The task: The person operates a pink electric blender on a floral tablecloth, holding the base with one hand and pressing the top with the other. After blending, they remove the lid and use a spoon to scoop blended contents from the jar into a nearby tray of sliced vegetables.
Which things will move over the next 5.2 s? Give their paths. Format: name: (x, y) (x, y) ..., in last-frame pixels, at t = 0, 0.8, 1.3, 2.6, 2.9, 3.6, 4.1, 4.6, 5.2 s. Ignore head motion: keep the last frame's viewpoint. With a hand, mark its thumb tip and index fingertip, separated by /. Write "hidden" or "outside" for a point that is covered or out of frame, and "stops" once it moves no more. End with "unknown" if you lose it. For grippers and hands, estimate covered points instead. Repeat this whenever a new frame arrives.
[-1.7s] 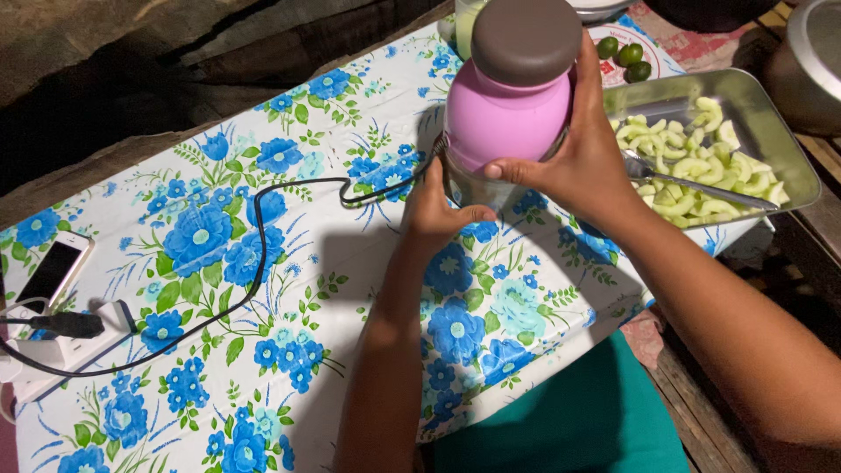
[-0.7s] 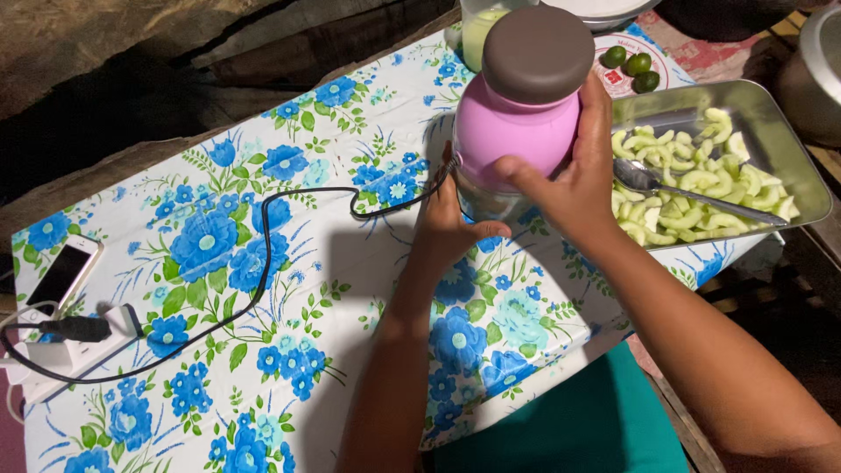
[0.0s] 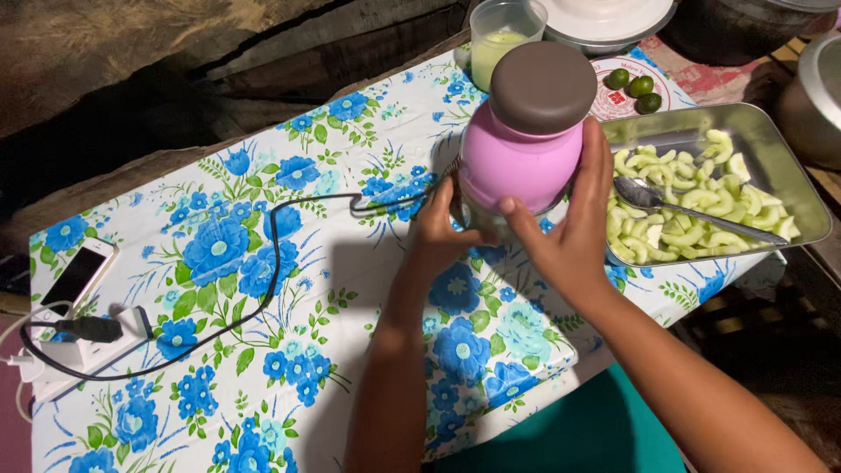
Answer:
pink blender motor with brown top: (526, 135) (519, 132) (517, 135) (535, 135) (534, 135) (534, 135) (534, 119) (484, 82) (394, 196)
clear blender jar: (497, 221) (499, 215) (498, 217) (506, 221) (507, 224) (504, 220) (504, 209) (505, 187) (505, 187)
left hand: (505, 241)/(464, 169) (495, 244)/(439, 168) (501, 246)/(451, 161) (517, 255)/(457, 157) (510, 251)/(460, 157) (499, 251)/(447, 158) (505, 242)/(459, 158) (357, 193)/(364, 180) (322, 199)/(344, 188)
right hand: (507, 199)/(590, 131) (581, 81)/(612, 62) (512, 136)/(535, 46) (537, 203)/(579, 72) (570, 185)/(622, 122) (534, 228)/(594, 179) (494, 175)/(580, 66) (490, 54)/(491, 23) (371, 178)/(423, 155)

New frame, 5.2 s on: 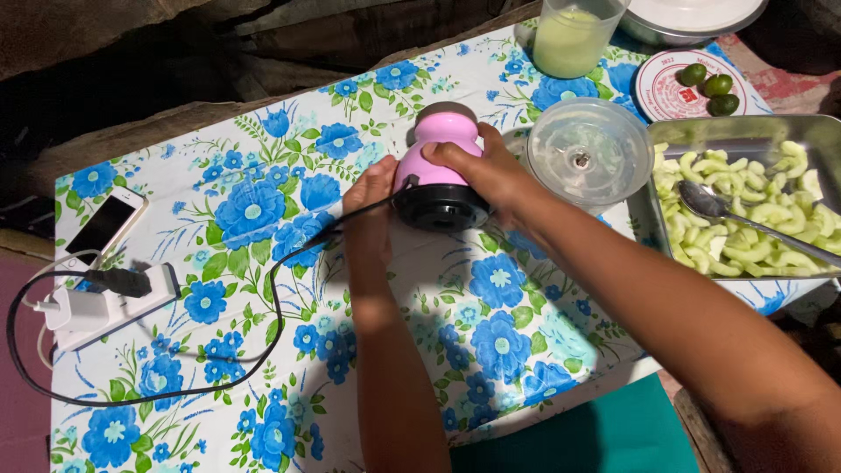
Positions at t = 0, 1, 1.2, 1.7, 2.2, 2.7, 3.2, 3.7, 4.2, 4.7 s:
pink blender motor with brown top: (442, 171) (461, 187) (455, 182) stops
clear round plastic lid: (589, 152) (589, 152) (589, 152) (596, 140) (643, 91) (689, 195) (573, 280) (583, 279) stops
metal spoon: (746, 222) (746, 222) (746, 222) (746, 222) (746, 222) (746, 222) (746, 222) (755, 194) (690, 149) (609, 92)
left hand: (370, 166)/(390, 157) (393, 185)/(399, 187) (399, 207)/(401, 222) (577, 273)/(580, 255) (583, 282)/(595, 261) (554, 254)/(557, 276) (550, 265)/(555, 276) (552, 261)/(560, 269) (557, 275)/(567, 268) (564, 277)/(573, 267)
right hand: (432, 148)/(479, 129) (494, 279)/(518, 213) (527, 267)/(537, 222) (628, 185)/(620, 174) (706, 126)/(700, 132) (772, 230)/(743, 207) (636, 303)/(625, 281) (792, 236)/(799, 216) (818, 194)/(824, 198) (696, 122)/(659, 102)

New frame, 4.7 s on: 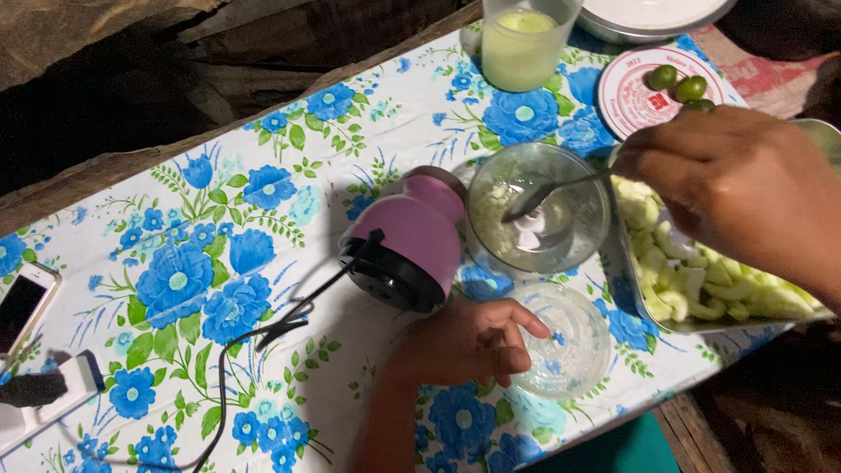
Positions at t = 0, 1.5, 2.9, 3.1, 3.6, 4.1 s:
metal spoon: (559, 188) (475, 162) (469, 197) (480, 204) (499, 216) (497, 215)
left hand: (528, 362)/(540, 338) (527, 361)/(544, 284) (520, 357)/(534, 282) (497, 379)/(521, 299) (336, 326)/(440, 268) (377, 331)/(464, 267)
right hand: (670, 187)/(626, 164) (591, 176)/(547, 162) (598, 205)/(560, 190) (611, 210)/(555, 188) (621, 209)/(571, 192) (627, 208)/(566, 190)

